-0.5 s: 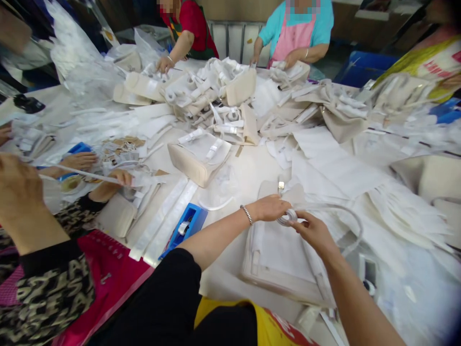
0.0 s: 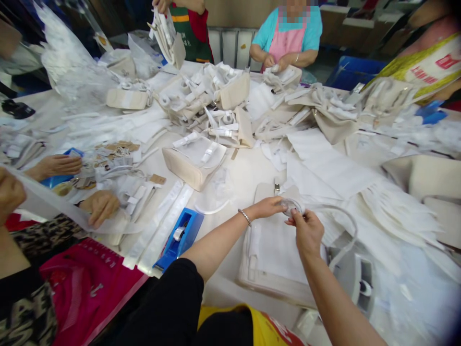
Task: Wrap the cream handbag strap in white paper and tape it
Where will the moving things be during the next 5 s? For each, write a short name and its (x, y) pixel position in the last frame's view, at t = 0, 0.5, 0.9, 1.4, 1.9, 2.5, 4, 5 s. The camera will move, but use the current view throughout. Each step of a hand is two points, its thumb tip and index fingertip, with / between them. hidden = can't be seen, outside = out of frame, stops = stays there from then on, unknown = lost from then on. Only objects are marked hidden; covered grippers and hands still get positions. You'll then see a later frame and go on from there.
cream handbag with strap: (281, 245) (280, 248) (278, 246) (279, 247) (277, 246) (278, 248) (291, 249) (292, 265)
left hand: (286, 207)/(289, 206) (283, 218)/(284, 218) (276, 211)/(275, 208) (275, 228)/(271, 225) (260, 227)/(261, 223) (260, 242)/(254, 242) (277, 241)/(272, 239) (272, 251)/(267, 247)
right hand: (293, 210)/(293, 212) (281, 225)/(283, 226) (275, 220)/(276, 219) (282, 223)/(278, 225) (270, 226)/(270, 228) (270, 229)/(270, 230) (307, 260)/(302, 249) (351, 329)/(345, 328)

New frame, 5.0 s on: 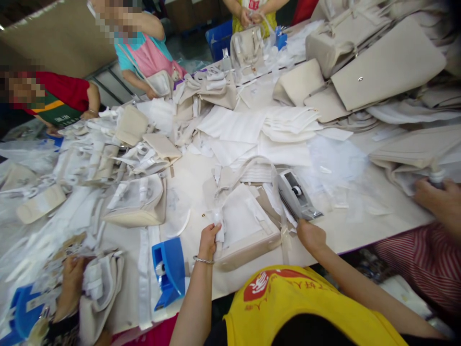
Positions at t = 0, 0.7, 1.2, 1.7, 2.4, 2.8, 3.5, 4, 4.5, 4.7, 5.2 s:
cream handbag with strap: (243, 221) (244, 223) (236, 224) (236, 225) (236, 224) stops
white paper strip: hidden (292, 203) (241, 205) (223, 214) (225, 226) (235, 215) (227, 222) (225, 224) (216, 222) (226, 226) (219, 224)
left hand: (222, 225)/(223, 224) (221, 226)/(221, 225) (218, 227)/(220, 228) (218, 227)/(220, 227) (218, 227)/(220, 228) (217, 227)/(219, 227) stops
right hand: (303, 226)/(302, 228) (303, 222)/(302, 226) (251, 218)/(255, 224) (236, 214)/(229, 213) (232, 225)/(233, 222) (229, 216)/(235, 219) (235, 220)/(233, 219) (231, 220)/(230, 222) (220, 226)/(220, 228) (223, 227)/(222, 227) (220, 222)/(221, 223)

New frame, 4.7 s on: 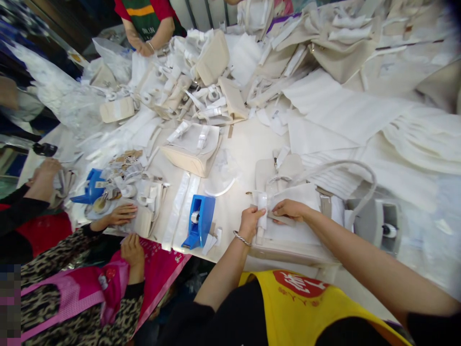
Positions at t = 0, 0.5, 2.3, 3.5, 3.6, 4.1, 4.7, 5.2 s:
white paper strip: (277, 217) (271, 211) (262, 215) (264, 207) (264, 206) (268, 209) stops
left hand: (267, 211)/(264, 212) (267, 211)/(265, 214) (260, 213)/(262, 217) (264, 219)/(268, 217) (261, 214)/(265, 216) (271, 223)/(272, 221) (270, 211)/(265, 216) (272, 212)/(265, 217)

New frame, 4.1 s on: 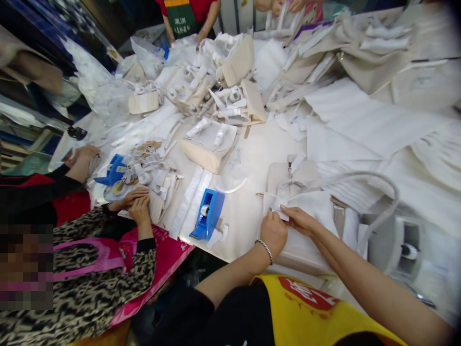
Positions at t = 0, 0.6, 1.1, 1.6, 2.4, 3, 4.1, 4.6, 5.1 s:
piece of clear tape: hidden hidden hidden hidden (451, 316) hidden (281, 214) (281, 213) hidden
left hand: (281, 224)/(282, 223) (281, 211)/(276, 216) stops

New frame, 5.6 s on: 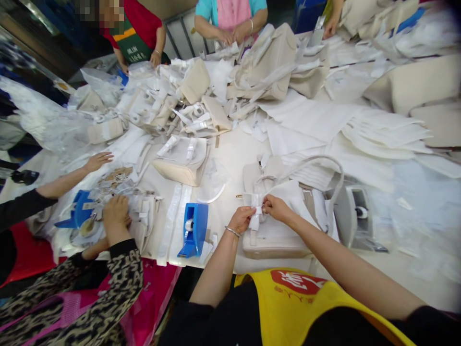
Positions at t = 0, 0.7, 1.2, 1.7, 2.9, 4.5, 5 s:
cream handbag with strap: (278, 215) (277, 216) (276, 216) (287, 220) (281, 225) (282, 223) (285, 226)
left hand: (256, 210)/(257, 215) (254, 211)/(258, 213) (255, 210)/(259, 212) (252, 212)/(248, 207) (280, 197)/(280, 201) (286, 199)/(287, 201) unknown
right hand: (264, 210)/(264, 206) (268, 209)/(268, 205) (255, 210)/(260, 214) (315, 186)/(323, 181) (329, 299)/(316, 292) (292, 221)/(292, 221) (348, 273)/(337, 271)

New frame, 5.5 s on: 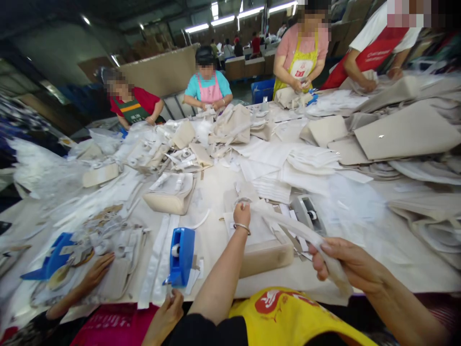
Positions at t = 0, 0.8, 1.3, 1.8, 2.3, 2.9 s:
cream handbag with strap: (258, 235) (279, 238) (271, 240) (264, 242) (272, 240) (270, 241)
right hand: (318, 247)/(310, 252) (357, 263)/(350, 272) unknown

